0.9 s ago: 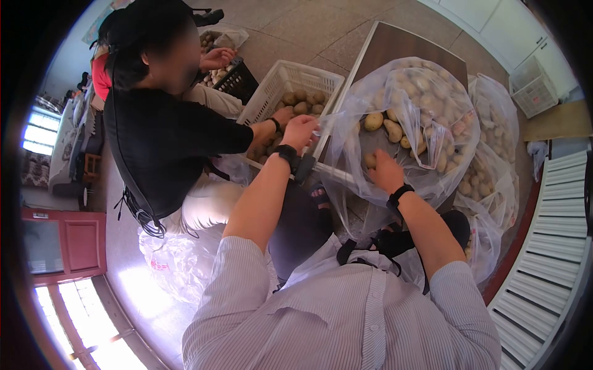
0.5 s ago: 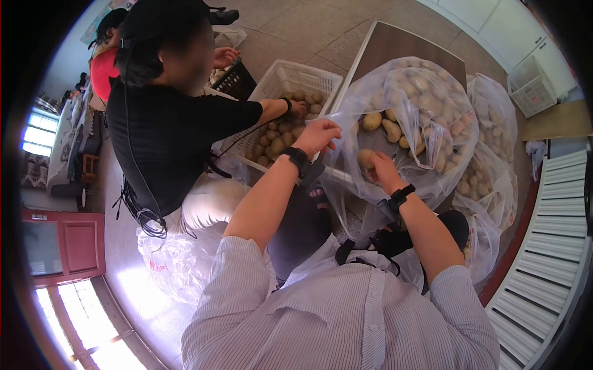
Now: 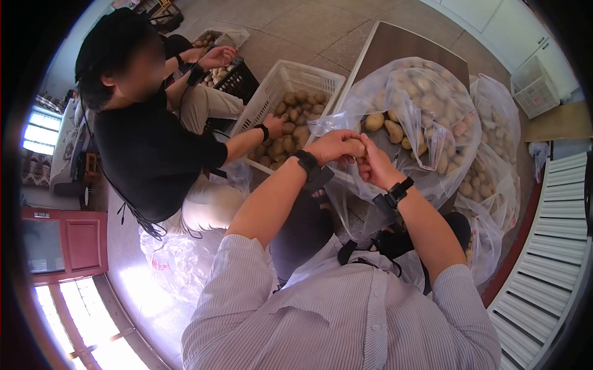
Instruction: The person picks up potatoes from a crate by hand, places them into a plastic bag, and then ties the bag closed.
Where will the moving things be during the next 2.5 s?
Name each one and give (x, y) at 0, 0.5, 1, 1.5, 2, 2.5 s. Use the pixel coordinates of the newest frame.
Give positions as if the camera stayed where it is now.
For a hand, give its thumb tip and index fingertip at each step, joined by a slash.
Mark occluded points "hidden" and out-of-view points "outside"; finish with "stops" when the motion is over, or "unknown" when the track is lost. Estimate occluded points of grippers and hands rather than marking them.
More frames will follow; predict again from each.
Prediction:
oval yellow potato: (355, 148) (316, 124) (302, 130) (300, 138) (296, 146) hidden
small round yellow potato: hidden hidden hidden (354, 143) (371, 163) (382, 161)
left hand: (363, 147)/(363, 143) (319, 117)/(321, 116) (302, 120)/(302, 122) (298, 134)/(299, 136) (289, 154)/(287, 146) (317, 120)/(317, 118)
right hand: (365, 136)/(360, 156) (365, 155)/(363, 152) (355, 152)/(346, 143) (358, 156)/(351, 148) (374, 169)/(369, 156) (379, 161)/(379, 152)

